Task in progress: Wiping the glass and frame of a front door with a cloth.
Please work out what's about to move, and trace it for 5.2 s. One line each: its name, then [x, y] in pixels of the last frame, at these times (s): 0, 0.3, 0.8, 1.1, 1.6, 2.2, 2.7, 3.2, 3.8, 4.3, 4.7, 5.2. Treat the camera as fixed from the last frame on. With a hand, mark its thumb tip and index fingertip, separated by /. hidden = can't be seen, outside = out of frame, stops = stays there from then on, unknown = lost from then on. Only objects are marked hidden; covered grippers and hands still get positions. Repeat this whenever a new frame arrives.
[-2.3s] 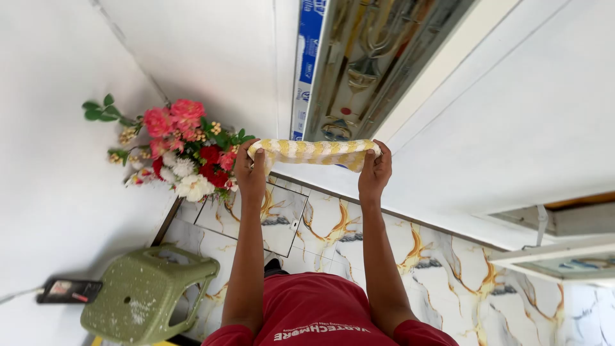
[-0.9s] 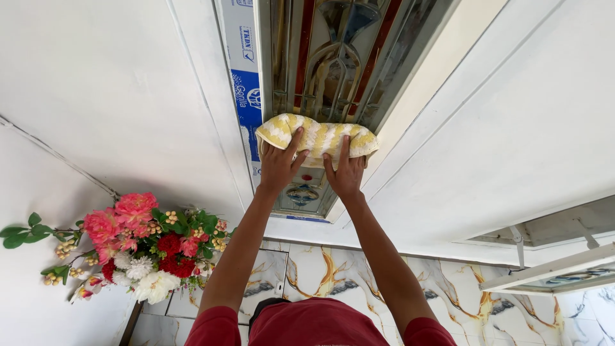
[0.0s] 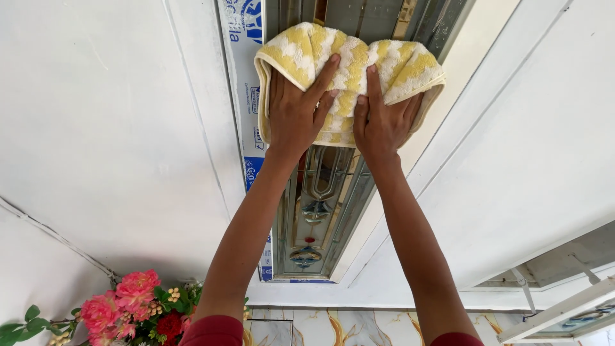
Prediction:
yellow and white striped cloth: [346, 85] [348, 105] [338, 182] [327, 214] [330, 173] [329, 100] [327, 188] [320, 225] [325, 139] [323, 111] [318, 115] [315, 129]
left hand: [336, 94]/[335, 61] [341, 120]/[333, 89] [330, 194]/[324, 173] [317, 227]/[313, 206] [319, 183]/[315, 156] [321, 111]/[313, 78] [317, 200]/[311, 177] [309, 238]/[303, 216] [316, 151]/[308, 116] [314, 127]/[302, 93] [310, 124]/[295, 92] [307, 139]/[291, 108]
right hand: [362, 94]/[371, 67] [362, 117]/[373, 94] [345, 194]/[355, 177] [335, 226]/[343, 209] [337, 183]/[353, 160] [340, 112]/[355, 87] [335, 198]/[347, 180] [328, 238]/[338, 218] [337, 151]/[352, 123] [334, 126]/[350, 98] [329, 125]/[346, 99] [325, 144]/[341, 120]

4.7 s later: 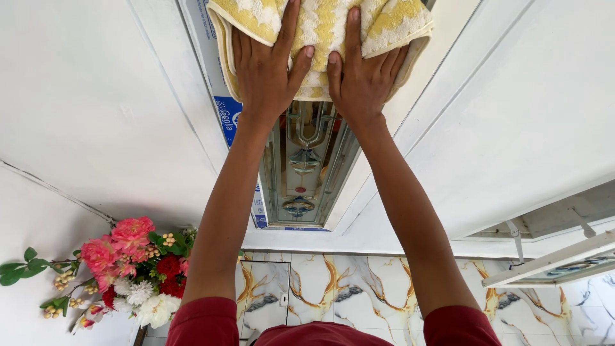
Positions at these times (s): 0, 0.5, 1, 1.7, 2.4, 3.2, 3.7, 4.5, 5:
yellow and white striped cloth: [321, 37] [316, 56] [312, 65] [313, 74] [319, 156] [342, 69] [342, 66] [325, 167] [336, 128]
left hand: [312, 48]/[294, 3] [308, 67]/[290, 27] [304, 73]/[284, 35] [306, 87]/[288, 48] [312, 168]/[300, 143] [333, 85]/[310, 36] [331, 83]/[318, 42] [316, 178]/[303, 153] [322, 137]/[310, 104]
right hand: [332, 51]/[353, 16] [328, 75]/[347, 43] [325, 77]/[342, 46] [327, 93]/[344, 63] [327, 169]/[340, 151] [357, 83]/[381, 44] [356, 86]/[375, 54] [333, 179]/[348, 160] [348, 140]/[366, 113]

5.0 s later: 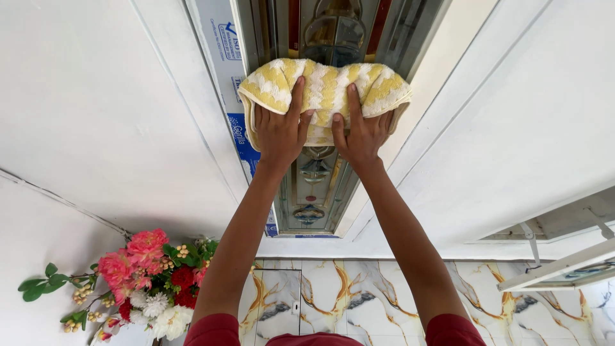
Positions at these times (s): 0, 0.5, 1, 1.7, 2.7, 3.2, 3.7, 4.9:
yellow and white striped cloth: [325, 101] [325, 37] [324, 93] [326, 145] [329, 82] [323, 152] [325, 135] [323, 151]
left hand: [313, 110]/[301, 79] [313, 51]/[301, 10] [315, 107]/[302, 77] [311, 157]/[305, 135] [317, 93]/[310, 64] [313, 162]/[307, 142] [313, 146]/[305, 119] [314, 162]/[309, 141]
right hand: [337, 113]/[352, 87] [341, 56]/[358, 18] [337, 111]/[353, 87] [337, 157]/[351, 137] [339, 97]/[354, 72] [330, 164]/[341, 147] [337, 146]/[349, 122] [333, 162]/[340, 143]

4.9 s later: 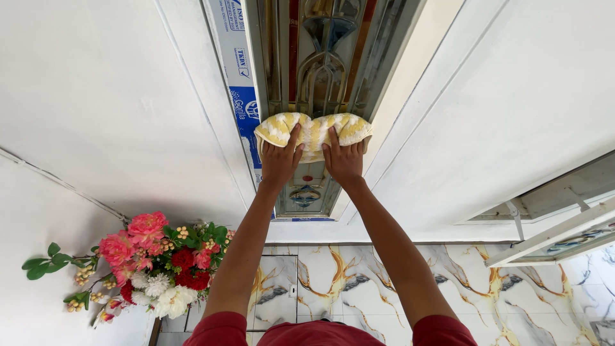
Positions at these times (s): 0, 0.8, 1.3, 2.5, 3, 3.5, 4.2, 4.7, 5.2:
yellow and white striped cloth: [313, 135] [318, 87] [314, 107] [313, 99] [309, 72] [307, 125] [308, 132] [310, 67] [310, 65]
left hand: [303, 146]/[298, 124] [307, 105]/[293, 65] [303, 123]/[293, 91] [302, 117]/[290, 81] [299, 90]/[288, 51] [296, 140]/[289, 114] [297, 147]/[288, 118] [302, 81]/[285, 36] [304, 81]/[287, 39]
right hand: [324, 146]/[331, 126] [332, 101]/[345, 68] [326, 120]/[339, 94] [327, 110]/[339, 81] [323, 86]/[336, 56] [316, 138]/[328, 117] [320, 144]/[331, 119] [325, 80]/[341, 43] [326, 77]/[341, 43]

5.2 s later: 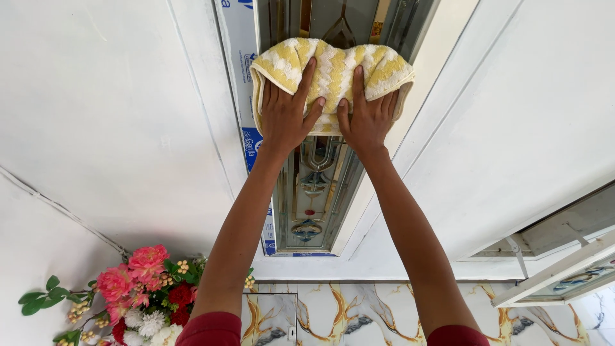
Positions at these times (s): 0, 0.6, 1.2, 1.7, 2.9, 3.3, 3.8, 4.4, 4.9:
yellow and white striped cloth: [331, 86] [322, 144] [310, 176] [312, 176] [326, 75] [325, 134] [326, 178] [382, 257] outside
left hand: [325, 99]/[312, 62] [314, 154]/[307, 129] [301, 188]/[297, 166] [301, 190]/[295, 166] [314, 87]/[309, 53] [315, 146]/[309, 119] [314, 193]/[311, 167] [359, 236]/[366, 224] outside/[469, 345]
right hand: [343, 98]/[358, 68] [330, 155]/[341, 135] [318, 188]/[325, 170] [319, 188]/[329, 167] [334, 86]/[349, 57] [332, 146]/[346, 122] [331, 201]/[345, 172] [411, 283]/[420, 271] outside

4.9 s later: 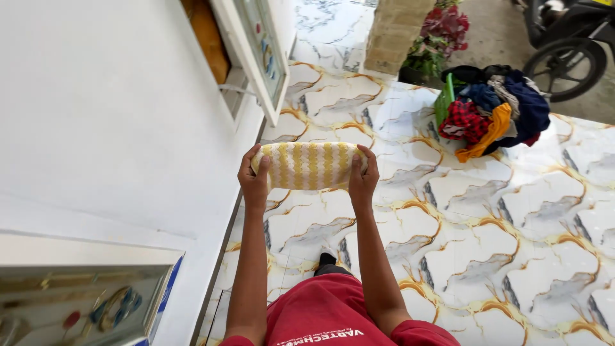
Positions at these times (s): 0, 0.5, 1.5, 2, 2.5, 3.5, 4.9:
yellow and white striped cloth: [308, 165] [342, 157] [365, 134] [369, 138] [355, 119] [160, 202] outside
left hand: [265, 156]/[260, 145] [300, 147]/[301, 141] [321, 125]/[329, 121] [326, 122]/[334, 118] [309, 104]/[317, 100] [117, 247]/[115, 237] outside
right hand: [357, 155]/[358, 146] [392, 148]/[392, 139] [419, 130]/[415, 120] [422, 130]/[420, 121] [407, 111]/[398, 104] [190, 139]/[180, 144] outside

